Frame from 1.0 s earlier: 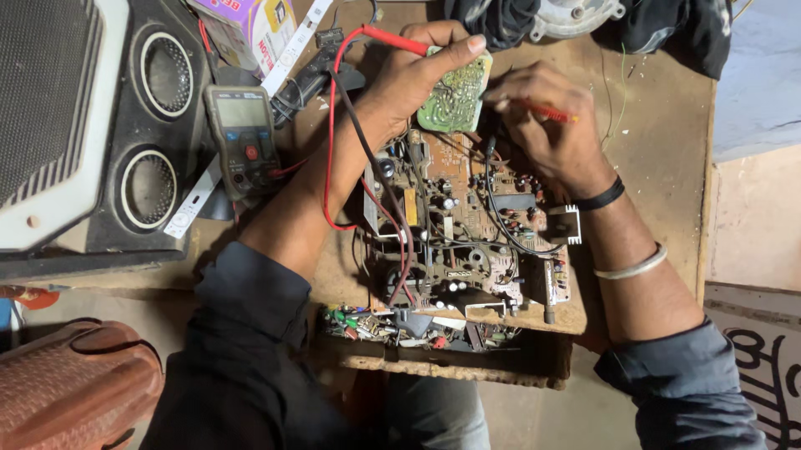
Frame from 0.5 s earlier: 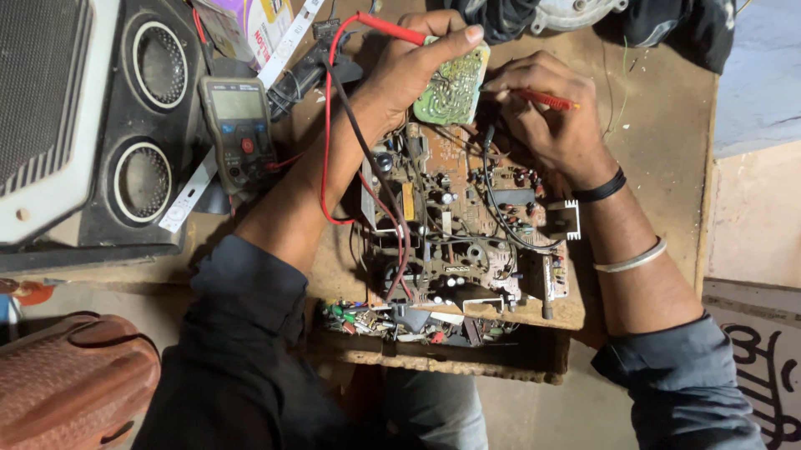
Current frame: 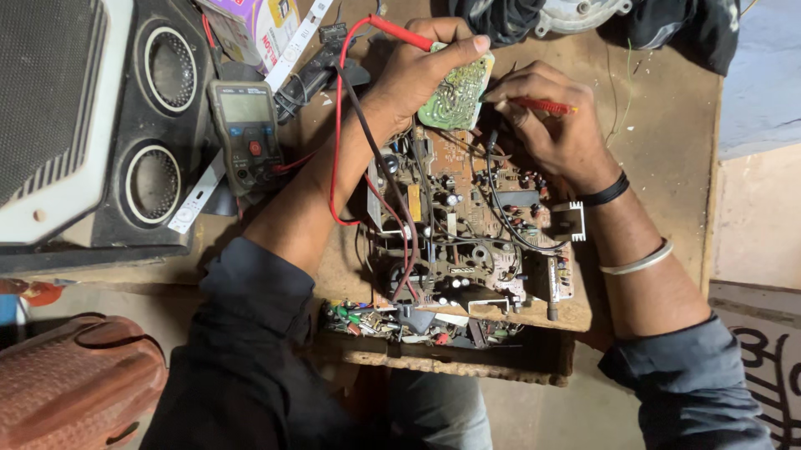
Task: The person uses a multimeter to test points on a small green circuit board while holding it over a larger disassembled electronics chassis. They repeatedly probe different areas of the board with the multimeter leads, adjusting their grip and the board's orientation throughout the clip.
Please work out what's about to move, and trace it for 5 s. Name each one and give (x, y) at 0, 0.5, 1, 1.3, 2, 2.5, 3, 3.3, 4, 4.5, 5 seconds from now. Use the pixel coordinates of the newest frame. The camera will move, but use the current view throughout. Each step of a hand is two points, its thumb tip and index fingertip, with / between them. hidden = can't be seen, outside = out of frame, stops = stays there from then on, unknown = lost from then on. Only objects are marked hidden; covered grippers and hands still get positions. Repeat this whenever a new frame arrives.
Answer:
small red-handled screwdriver: (533, 104) (529, 109) (530, 96) (527, 104) (535, 106) (523, 124) (538, 98) (541, 97) (544, 106) (536, 99) (538, 97)
left hand: (483, 46)/(476, 68) (483, 46)/(473, 68) (477, 46)/(465, 69) (471, 38)/(463, 50) (472, 45)/(470, 55) (475, 53)/(463, 70) (481, 58)/(471, 79) (482, 56)/(472, 77) (484, 47)/(475, 64) stops
right hand: (505, 107)/(495, 98) (505, 104)/(497, 98) (499, 103)/(495, 97) (502, 108)/(495, 103) (504, 101)/(492, 98) (515, 117)/(488, 107) (521, 108)/(495, 95) (513, 113)/(494, 95) (516, 104)/(498, 94) (510, 104)/(494, 96) (517, 97)/(503, 86)

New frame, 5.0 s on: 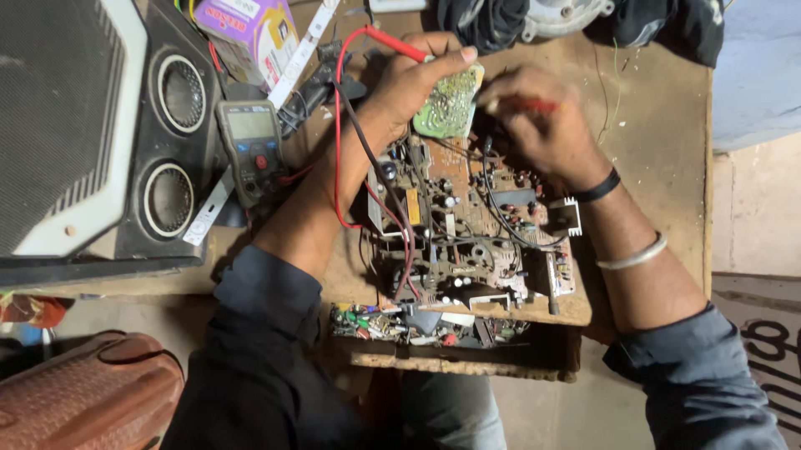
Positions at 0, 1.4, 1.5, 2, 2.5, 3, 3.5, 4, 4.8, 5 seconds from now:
red multimeter probe with lead: (398, 45) (394, 52) (396, 49) (396, 51) (394, 47) (396, 55) stops

